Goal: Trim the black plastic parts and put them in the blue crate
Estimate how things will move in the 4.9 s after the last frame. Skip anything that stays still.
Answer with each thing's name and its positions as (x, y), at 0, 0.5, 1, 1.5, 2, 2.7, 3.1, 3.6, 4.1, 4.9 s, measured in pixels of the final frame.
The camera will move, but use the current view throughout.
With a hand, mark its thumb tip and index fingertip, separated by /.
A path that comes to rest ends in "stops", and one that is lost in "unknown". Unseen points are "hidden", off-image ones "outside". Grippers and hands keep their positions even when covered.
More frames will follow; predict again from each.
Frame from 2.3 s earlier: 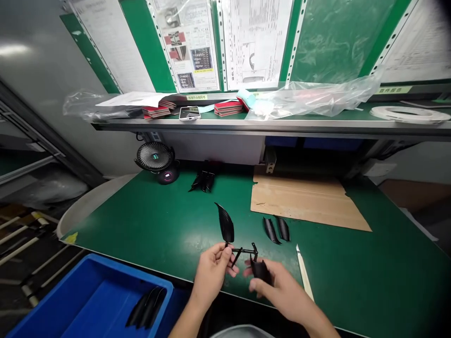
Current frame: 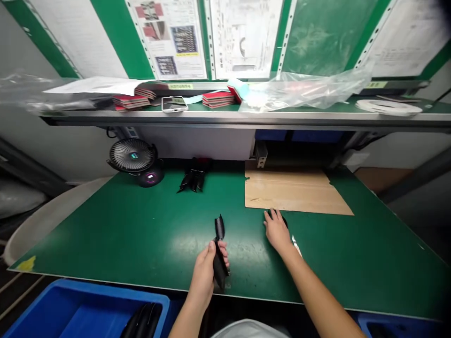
curved black plastic part: (220, 267) (248, 247) (237, 255) (227, 268) (226, 269) (229, 263) (261, 245) (256, 235) stops
curved black plastic part: (220, 226) (220, 226) (220, 226) (220, 226) (220, 226) (220, 226) (221, 226) (258, 254) (226, 243) (235, 252)
white utility knife: (297, 247) (309, 253) (292, 286) (252, 306) (253, 301) (281, 291) (282, 262) (295, 257) (278, 275) (268, 281)
left hand: (214, 239)/(222, 246) (240, 221)/(246, 225) (220, 228)/(232, 239) (208, 237)/(220, 254) (206, 241)/(222, 259) (214, 239)/(224, 247) (227, 228)/(221, 223) (250, 259)/(259, 254) (218, 220)/(227, 227) (221, 227)/(232, 239)
right hand: (267, 219)/(265, 211) (304, 258)/(301, 256) (285, 290)/(272, 278) (257, 297)/(248, 300) (255, 290)/(258, 307) (262, 282)/(260, 269) (265, 253)/(265, 260) (269, 259)/(263, 251) (269, 274)/(257, 260) (260, 277)/(255, 292)

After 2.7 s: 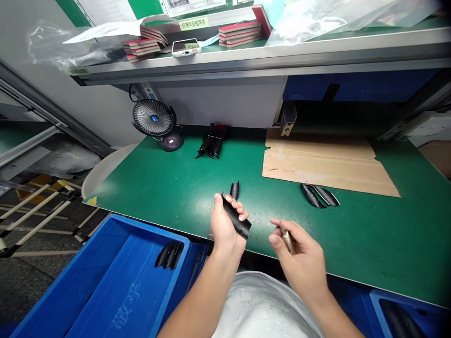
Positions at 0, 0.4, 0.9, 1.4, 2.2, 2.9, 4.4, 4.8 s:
curved black plastic part: (236, 218) (272, 210) (267, 200) stops
curved black plastic part: (235, 190) (233, 189) (267, 216) (234, 199) (241, 207) (243, 209) (258, 193) (258, 193)
curved black plastic part: (312, 195) (312, 195) (312, 195) (312, 195) (312, 195) (312, 195) (269, 221) (263, 214)
white utility knife: (288, 241) (291, 224) (297, 222) (278, 230) (267, 233) (271, 230) (301, 228) (299, 234)
left hand: (222, 194)/(231, 202) (238, 190)/(233, 186) (258, 217)/(268, 215) (226, 174)/(235, 183) (230, 182)/(240, 193) (231, 187)/(241, 197) (276, 195)/(280, 205) (253, 183)/(251, 196)
right hand: (268, 238)/(267, 227) (275, 217)/(274, 223) (279, 220)/(274, 214) (276, 232)/(265, 219) (267, 233)/(259, 244) (271, 234)/(264, 233) (301, 221)/(284, 215) (284, 225)/(277, 218)

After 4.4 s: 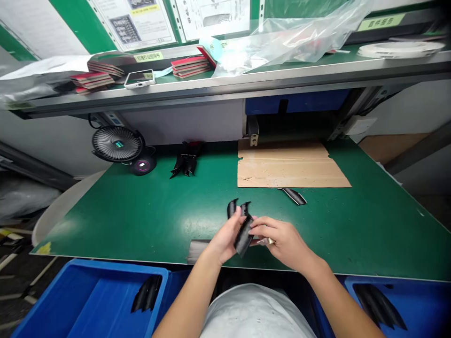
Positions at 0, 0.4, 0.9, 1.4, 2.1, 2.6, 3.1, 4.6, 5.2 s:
curved black plastic part: (243, 237) (233, 233) (213, 246) (217, 250) (220, 248) (223, 240) (227, 230) (283, 214) (283, 214)
curved black plastic part: (295, 196) (295, 196) (295, 196) (295, 196) (295, 196) (295, 196) (295, 196) (223, 241) (220, 253)
white utility knife: (266, 241) (264, 248) (248, 251) (245, 253) (247, 244) (256, 254) (287, 239) (249, 255) (248, 253)
left hand: (242, 211)/(249, 220) (216, 206)/(216, 218) (197, 221)/(199, 242) (200, 225)/(203, 248) (203, 225)/(206, 248) (210, 218)/(210, 237) (215, 212)/(217, 229) (204, 233)/(201, 244) (205, 246)/(202, 256)
right hand: (268, 233)/(252, 230) (249, 242)/(245, 235) (243, 257)/(237, 239) (240, 254)/(230, 248) (249, 254)/(238, 254) (246, 254)/(245, 245) (266, 235)/(265, 243) (239, 258)/(232, 236) (243, 259)/(230, 245)

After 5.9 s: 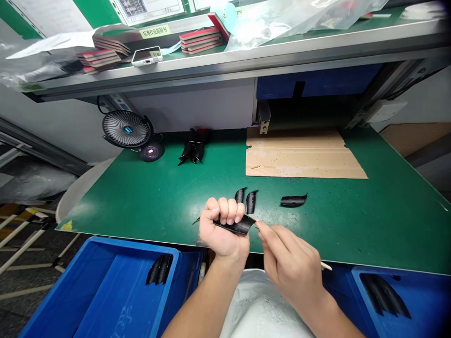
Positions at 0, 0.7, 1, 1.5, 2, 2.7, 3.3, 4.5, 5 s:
curved black plastic part: (251, 201) (251, 201) (251, 201) (251, 201) (252, 198) (219, 258) (214, 239) (226, 242) (208, 234)
curved black plastic part: (293, 200) (293, 200) (302, 200) (301, 207) stops
curved black plastic part: (235, 224) (311, 220) (317, 212) stops
white utility knife: (289, 244) (337, 245) (331, 231) (356, 238) (344, 238) stops
left hand: (219, 210)/(216, 223) (291, 216)/(291, 199) (295, 210)/(299, 205) (274, 212)/(272, 207) (258, 212)/(254, 211) (211, 252)/(206, 265) (179, 223)/(180, 222) stops
right hand: (269, 241)/(257, 226) (321, 234)/(317, 234) (323, 223)/(319, 228) (342, 223)/(359, 218) (307, 220)/(311, 204) (233, 264)/(220, 248) (218, 248)/(215, 236) (221, 244)/(223, 230) (223, 247)/(214, 236)

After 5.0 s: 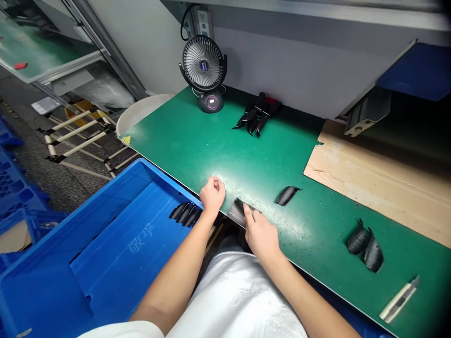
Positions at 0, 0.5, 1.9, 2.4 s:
curved black plastic part: (243, 207) (259, 214) (243, 203) (254, 215)
right hand: (258, 229)/(252, 214) (263, 223)/(263, 210) (254, 224)/(254, 210) (256, 224)/(257, 211)

